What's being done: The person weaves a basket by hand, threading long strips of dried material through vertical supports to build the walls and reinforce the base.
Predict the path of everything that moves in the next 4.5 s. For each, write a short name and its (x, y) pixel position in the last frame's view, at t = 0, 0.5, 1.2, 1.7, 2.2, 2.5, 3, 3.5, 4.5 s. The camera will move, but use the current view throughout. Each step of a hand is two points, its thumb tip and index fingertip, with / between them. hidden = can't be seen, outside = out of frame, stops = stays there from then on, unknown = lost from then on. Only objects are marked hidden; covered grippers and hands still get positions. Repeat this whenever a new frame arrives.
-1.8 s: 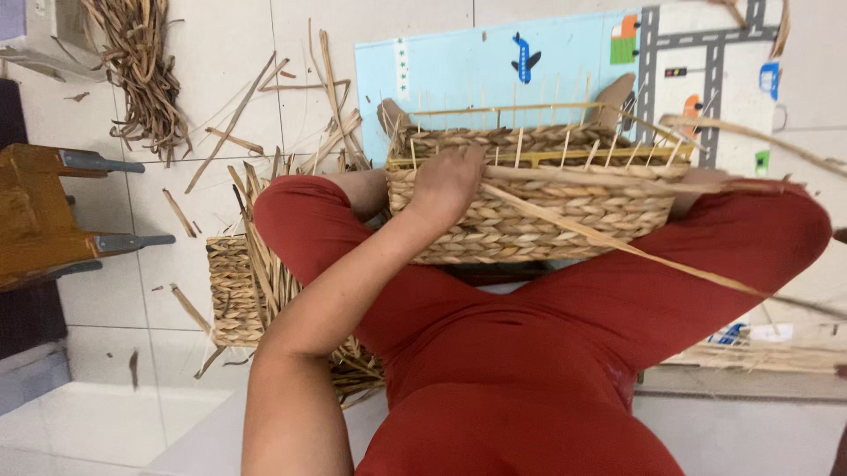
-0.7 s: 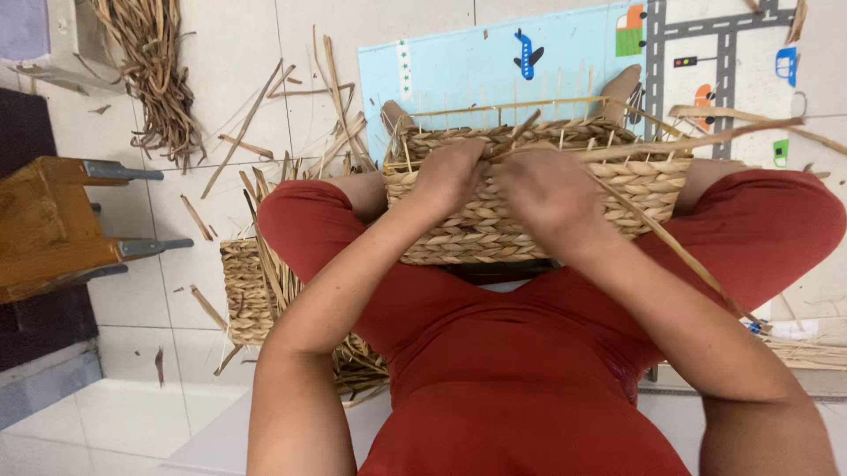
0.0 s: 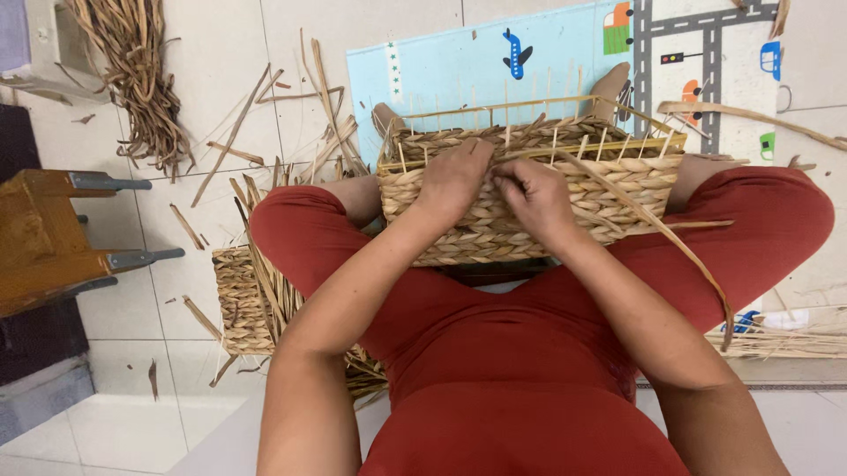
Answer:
thin tapered dried strip: (655, 222) (653, 246) (650, 244) (665, 102) (602, 132) (601, 137) (597, 121) (684, 164) (613, 135)
thick blunt dried strip: (622, 227) (634, 230) (631, 246) (621, 110) (574, 172) (630, 110) (626, 213) (622, 192) (633, 190)
left hand: (480, 167)/(482, 154) (481, 175)/(485, 168) (489, 167)/(492, 166) (500, 182)/(495, 177) (497, 194)/(496, 162) (488, 183)/(494, 175) (494, 172)/(492, 165) (504, 173)/(505, 159) (512, 178)/(504, 172)
right hand: (497, 183)/(497, 180) (515, 169)/(519, 162) (520, 211)/(529, 194) (516, 167)/(512, 169) (524, 191)/(520, 180) (549, 173)/(555, 171) (601, 204)/(605, 205) (529, 211)/(536, 195) (554, 187)/(561, 188)

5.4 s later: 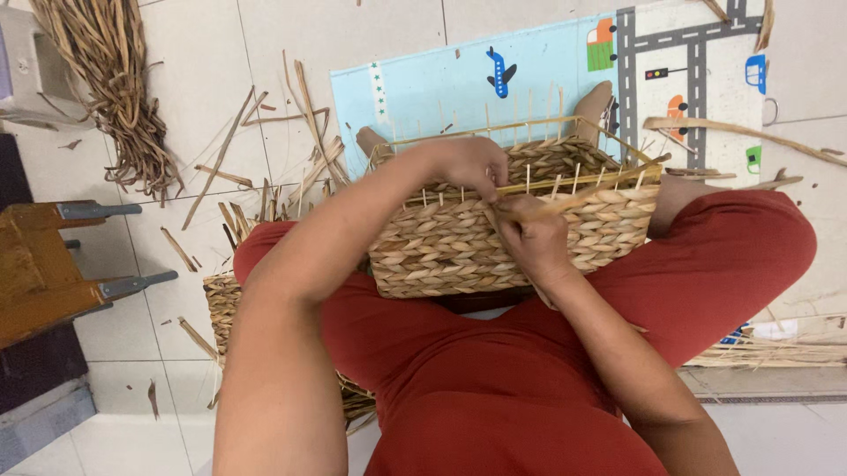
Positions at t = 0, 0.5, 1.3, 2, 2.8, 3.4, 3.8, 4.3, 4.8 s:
woven rectangular basket: (511, 218) (509, 217) (507, 215) (502, 214) (484, 214) (483, 215) (477, 222) (473, 226) (481, 218)
thin tapered dried strip: (589, 193) (582, 198) (591, 296) (426, 162) (529, 104) (535, 134) (496, 177) (541, 258) (604, 244)
thick blunt dried strip: (536, 280) (534, 270) (530, 256) (537, 285) (537, 285) (537, 285) (537, 285) (537, 285) (567, 280)
left hand: (489, 199)/(497, 186) (483, 197)/(485, 196) (471, 188)/(490, 188) (382, 129)/(360, 125) (479, 167)/(476, 161) (500, 174)/(496, 167) (461, 188)/(461, 175) (475, 233)/(489, 231) (478, 175)/(479, 170)
right hand: (496, 209)/(500, 209) (491, 216)/(499, 208) (495, 227)/(494, 216) (609, 212)/(621, 194) (584, 216)/(644, 170) (601, 216)/(646, 170) (623, 209)/(639, 179) (575, 287)/(589, 283) (733, 314)/(736, 309)

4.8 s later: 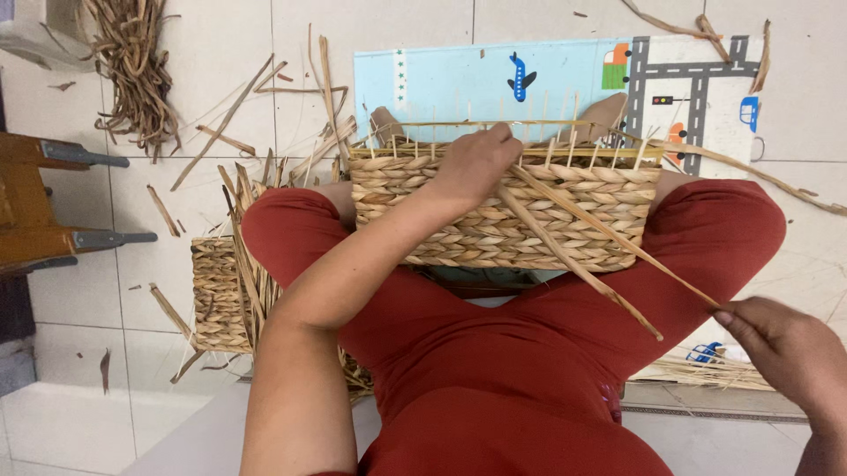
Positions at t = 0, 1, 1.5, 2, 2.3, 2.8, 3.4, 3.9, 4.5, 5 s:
thin tapered dried strip: (615, 238) (685, 236) (679, 251) (692, 249) (667, 138) (646, 163) (597, 173) stops
thick blunt dried strip: (580, 268) (639, 81) (603, 166) (619, 173) (681, 180) (576, 234) (546, 217) stops
long tan dried strip: hidden hidden hidden hidden hidden hidden hidden hidden (312, 204) (527, 195)
left hand: (504, 161)/(505, 156) (511, 164)/(510, 164) (532, 166)/(526, 170) (539, 163)/(535, 166) (550, 169)/(542, 172) (547, 168)/(543, 172) (507, 146)/(509, 128) (262, 260)/(254, 256) (336, 217)/(332, 211) (362, 175)/(370, 171)
right hand: (724, 313)/(725, 310) (530, 170)/(529, 166) (571, 178)/(587, 165) (574, 196)/(581, 191) (560, 175)/(564, 166) (586, 177)/(585, 168) (636, 196)/(646, 190) (462, 235)/(461, 224) (498, 251)/(488, 232) (696, 222)/(696, 211)

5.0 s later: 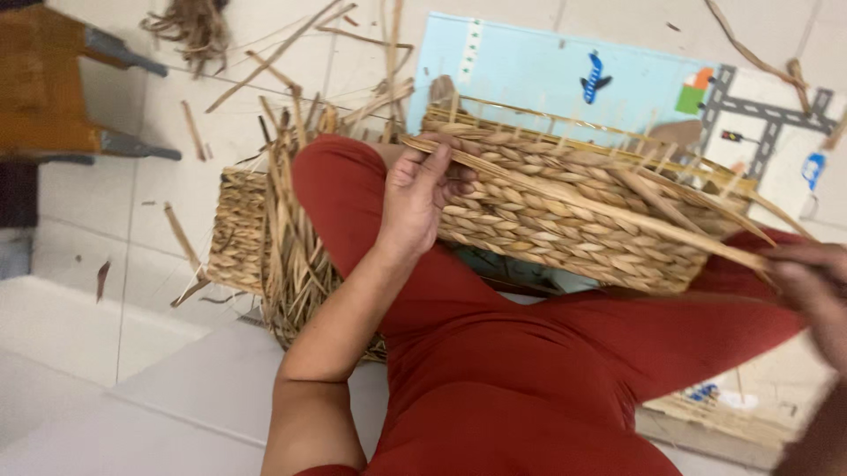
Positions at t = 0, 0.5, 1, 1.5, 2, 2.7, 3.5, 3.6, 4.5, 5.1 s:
woven rectangular basket: (576, 201) (576, 201) (571, 205) (580, 204) (575, 205) (559, 207) (567, 205) (556, 207) (569, 203) (559, 199)
thick blunt dried strip: (668, 212) (699, 206) (720, 208) (750, 212) hidden hidden hidden hidden hidden hidden
long tan dried strip: (596, 208) (704, 256) (687, 213) (775, 290) (776, 295) (671, 298) (825, 248) (835, 200) (729, 161) (752, 232)
left hand: (442, 151)/(451, 149) (660, 234)/(663, 227) (617, 183)/(610, 184) (623, 172)/(635, 161) (625, 182)/(616, 192) (625, 187)/(617, 186) (643, 190)/(637, 187) (641, 186)/(640, 183) (656, 191)/(642, 196) (655, 191)/(661, 188)
right hand: (751, 271)/(753, 260) (671, 257)/(682, 241) (646, 194)/(646, 194) (653, 220)/(671, 204) (655, 191)/(649, 183) (662, 205)/(678, 200) (717, 199)/(724, 186) (705, 208)/(716, 204) (687, 200)/(699, 198) (762, 253)/(784, 237)

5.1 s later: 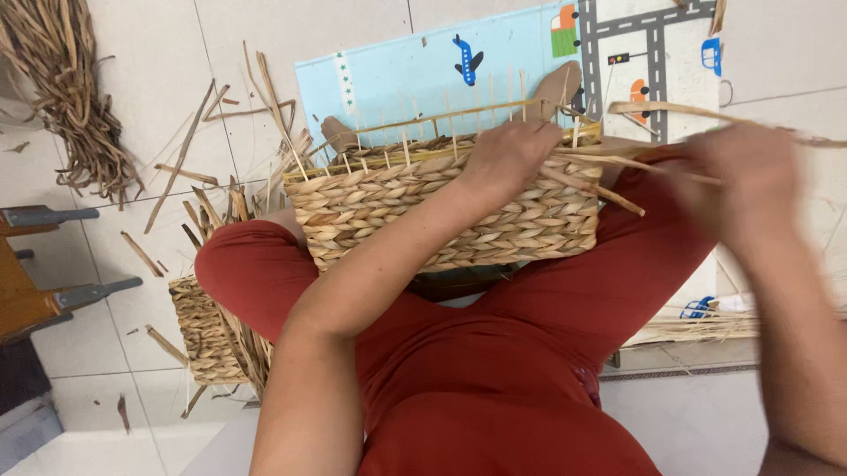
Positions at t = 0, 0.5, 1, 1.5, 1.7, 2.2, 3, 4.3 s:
woven rectangular basket: (445, 198) (446, 199) (446, 202) (493, 177) (511, 150) (515, 142) (521, 140) (471, 181)
long tan dried strip: (635, 164) (696, 191) (586, 200) (635, 238) (609, 211) stops
wide pale dried strip: hidden hidden hidden hidden hidden hidden (247, 253) (180, 285)
left hand: (543, 150)/(546, 145) (552, 147)/(548, 146) (564, 142)/(560, 145) (605, 130)/(604, 156) (403, 136)/(431, 160) (249, 301)/(252, 303) (278, 295)/(269, 293) (222, 312)/(225, 324)
right hand: (662, 176)/(678, 152) (579, 168)/(571, 158) (579, 161)/(573, 150) (665, 144)/(677, 140) (657, 111)/(678, 119) (667, 126)/(682, 122) (666, 127)/(679, 115) (553, 179)/(561, 174)

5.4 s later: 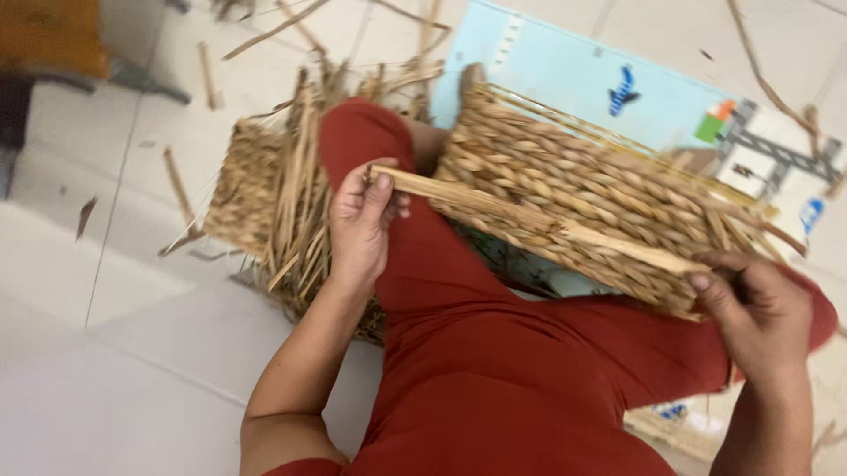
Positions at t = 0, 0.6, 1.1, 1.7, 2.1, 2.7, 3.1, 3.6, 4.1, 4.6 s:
woven rectangular basket: (602, 205) (602, 205) (602, 205) (602, 205) (602, 205) (602, 205) (589, 209) (584, 207) (581, 203) (579, 200)
long tan dried strip: (730, 289) (730, 289) (730, 289) (730, 289) (730, 289) (730, 289) (735, 327) (736, 322) (710, 255) hidden
wide pale dried strip: (543, 222) (669, 267) (657, 266) (642, 269) (595, 190) (619, 235) (710, 238) (788, 279) (772, 262) (791, 261)
left hand: (384, 176)/(391, 164) (505, 184)/(502, 184) (668, 262)/(677, 254) (655, 282)/(648, 275) (463, 65)/(460, 66) (626, 241)/(627, 236) (703, 235)/(708, 227) (687, 228)/(691, 224) (680, 206)/(688, 208) (691, 208)/(687, 203)
right hand: (699, 276)/(707, 267) (768, 328)/(796, 305) (666, 288)/(663, 270) (657, 287)/(645, 290) (712, 293)/(696, 297) (784, 312)/(780, 310) (741, 268)/(746, 259) (675, 226)/(684, 218) (665, 254)/(697, 250) (716, 243)/(727, 244)

